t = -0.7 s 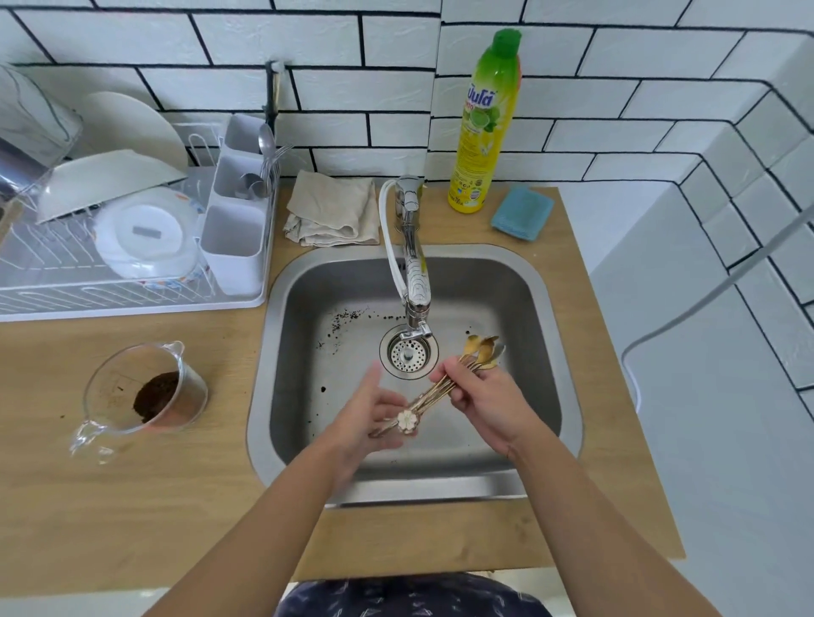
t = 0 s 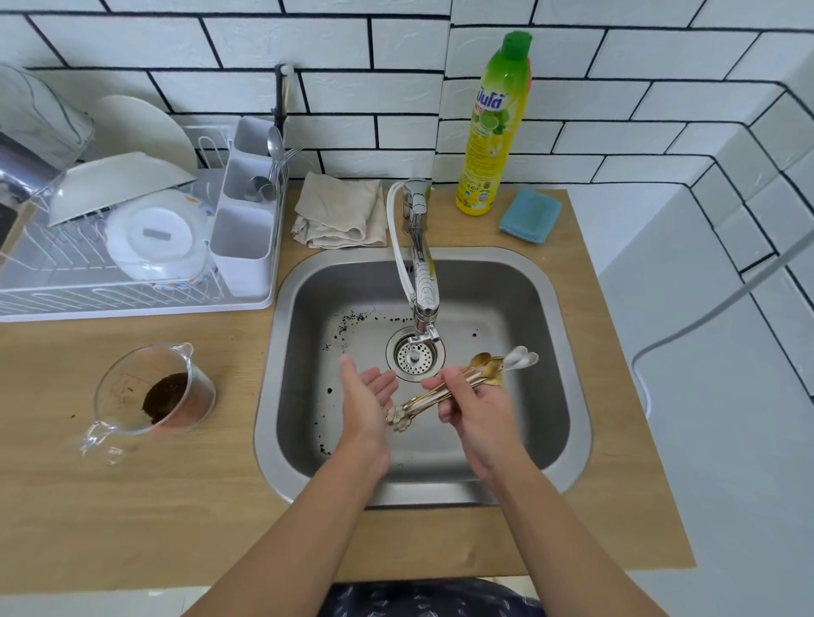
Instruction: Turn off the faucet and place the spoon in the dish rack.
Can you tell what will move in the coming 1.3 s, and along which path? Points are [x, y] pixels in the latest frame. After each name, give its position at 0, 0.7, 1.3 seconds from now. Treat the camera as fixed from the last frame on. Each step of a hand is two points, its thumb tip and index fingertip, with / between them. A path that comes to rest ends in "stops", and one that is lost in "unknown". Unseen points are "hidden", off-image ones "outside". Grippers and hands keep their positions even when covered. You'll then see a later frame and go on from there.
bunch of gold and silver spoons: [455, 383] [329, 151] [268, 215]
left hand: [351, 357]/[388, 368] [156, 185]/[180, 176] [193, 192]/[212, 189]
right hand: [442, 368]/[425, 382] [308, 143]/[292, 162] [251, 214]/[255, 214]

